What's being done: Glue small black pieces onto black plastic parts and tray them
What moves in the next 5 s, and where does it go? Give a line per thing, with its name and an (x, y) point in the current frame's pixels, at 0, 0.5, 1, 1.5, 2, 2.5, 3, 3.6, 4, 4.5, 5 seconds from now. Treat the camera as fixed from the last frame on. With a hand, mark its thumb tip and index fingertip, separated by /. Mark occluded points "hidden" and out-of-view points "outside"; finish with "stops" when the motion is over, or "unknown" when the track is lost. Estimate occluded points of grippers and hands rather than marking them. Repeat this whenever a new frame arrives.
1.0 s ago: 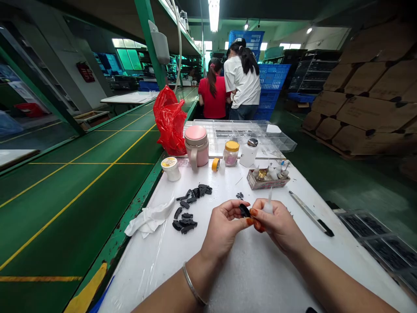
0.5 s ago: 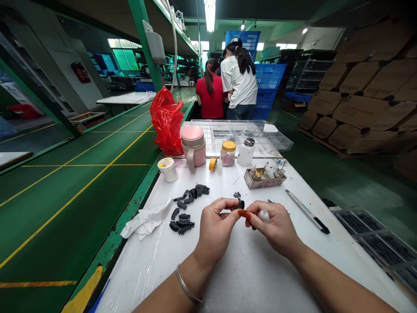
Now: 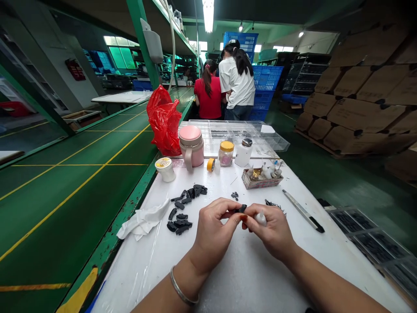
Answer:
small white glue bottle: (261, 220) (266, 226) (266, 219) (269, 215) (267, 216) (268, 212) (260, 216) (258, 222) (261, 213) stops
left hand: (242, 214)/(245, 210) (240, 212)/(239, 199) (246, 215)/(241, 201) (242, 209)/(241, 209) (243, 211)/(241, 208) (246, 213)/(244, 208) (242, 211)/(236, 200) stops
right hand: (242, 216)/(246, 229) (247, 224)/(251, 236) (247, 216)/(245, 211) (249, 211)/(246, 213) (248, 213)/(244, 213) (248, 209)/(247, 212) (241, 214)/(242, 225) (245, 216)/(244, 224) (242, 215)/(247, 224) (245, 213)/(248, 221) (242, 215)/(245, 219)

